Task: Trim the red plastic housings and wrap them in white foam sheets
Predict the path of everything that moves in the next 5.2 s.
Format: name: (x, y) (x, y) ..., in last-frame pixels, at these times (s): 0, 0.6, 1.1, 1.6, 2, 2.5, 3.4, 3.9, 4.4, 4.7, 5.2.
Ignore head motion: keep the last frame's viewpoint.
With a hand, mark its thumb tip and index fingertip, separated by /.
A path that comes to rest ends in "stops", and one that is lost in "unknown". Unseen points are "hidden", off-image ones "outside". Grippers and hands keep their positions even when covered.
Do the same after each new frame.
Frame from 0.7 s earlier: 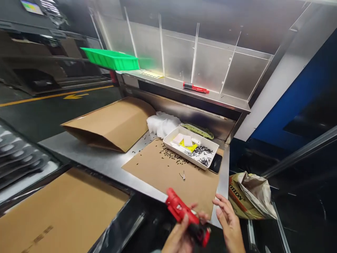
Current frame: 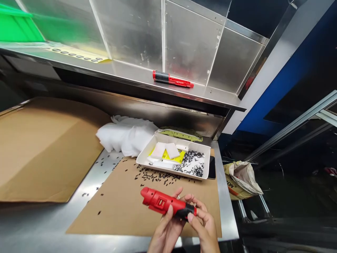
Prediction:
red and black plastic housing: (168, 204) (162, 185) (160, 185) (153, 192) (150, 183) (155, 181) (134, 157) (168, 182) (170, 187) stops
small metal nippers: hidden hidden hidden hidden hidden hidden (179, 191) (175, 187) (172, 195) stops
left hand: (169, 204)/(178, 190) (165, 183)/(173, 175) (163, 184)/(171, 177) (161, 192)/(164, 178) (153, 180)/(160, 171) (153, 177)/(162, 168) (136, 157)/(142, 154) (166, 181)/(171, 175) stops
right hand: (189, 214)/(183, 207) (179, 191)/(175, 189) (177, 189)/(174, 189) (172, 192)/(169, 188) (174, 190)/(173, 194) (167, 197)/(169, 185) (179, 193)/(178, 191) (178, 201)/(184, 188) (176, 204)/(180, 201) (176, 204)/(179, 203) (175, 204)/(178, 206)

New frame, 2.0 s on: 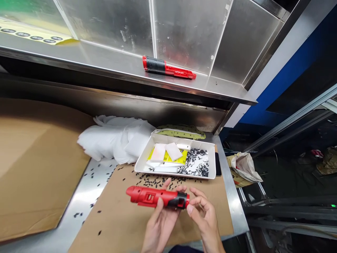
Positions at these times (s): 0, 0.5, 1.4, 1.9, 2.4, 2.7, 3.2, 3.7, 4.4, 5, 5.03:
red and black plastic housing: (158, 197) (163, 195) (134, 173) (180, 195) (184, 203) (184, 204) stops
small metal nippers: hidden hidden (188, 197) (199, 216) (197, 227) (197, 230) (196, 231) (215, 226) (195, 237) (216, 227) (215, 225)
left hand: (161, 195)/(167, 180) (161, 190)/(169, 177) (137, 174)/(144, 166) (178, 197)/(181, 185) (177, 200)/(183, 190) (179, 201)/(184, 191) (179, 200)/(184, 190) (179, 200)/(185, 193) stops
right hand: (189, 205)/(187, 207) (183, 216)/(181, 197) (189, 199)/(187, 196) (203, 229)/(209, 213) (201, 235)/(207, 231) (201, 235)/(206, 233) (201, 236)/(205, 238) (219, 235)/(226, 229) (203, 237)/(206, 248) (216, 242)/(223, 235) (216, 241)/(223, 235)

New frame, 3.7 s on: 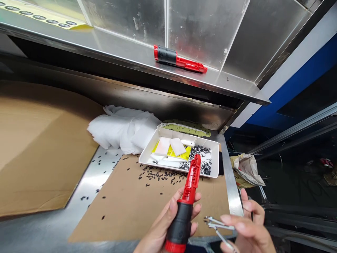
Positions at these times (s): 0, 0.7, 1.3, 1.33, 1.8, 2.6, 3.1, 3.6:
small metal nippers: (219, 228) (198, 238) (219, 230) (219, 228) (198, 237) (213, 228) (197, 232) (204, 227)
right hand: (222, 239)/(229, 233) (205, 239)/(208, 250) (218, 246)/(226, 239) (218, 244)/(226, 238) (203, 239)/(208, 249) (217, 239)/(224, 231) (201, 237)/(205, 240) (207, 238)/(215, 229)

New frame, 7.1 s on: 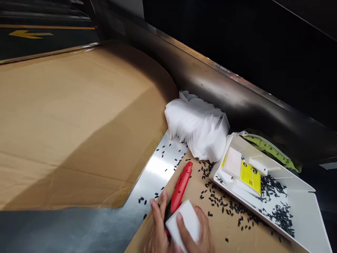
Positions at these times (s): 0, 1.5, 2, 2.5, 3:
white sponge block: (184, 224) (173, 212) (177, 199) (183, 180) (190, 215)
right hand: (183, 232)/(181, 207) (183, 205)/(172, 188) (181, 206)/(171, 189) (184, 193)/(177, 176) (189, 193)/(185, 174)

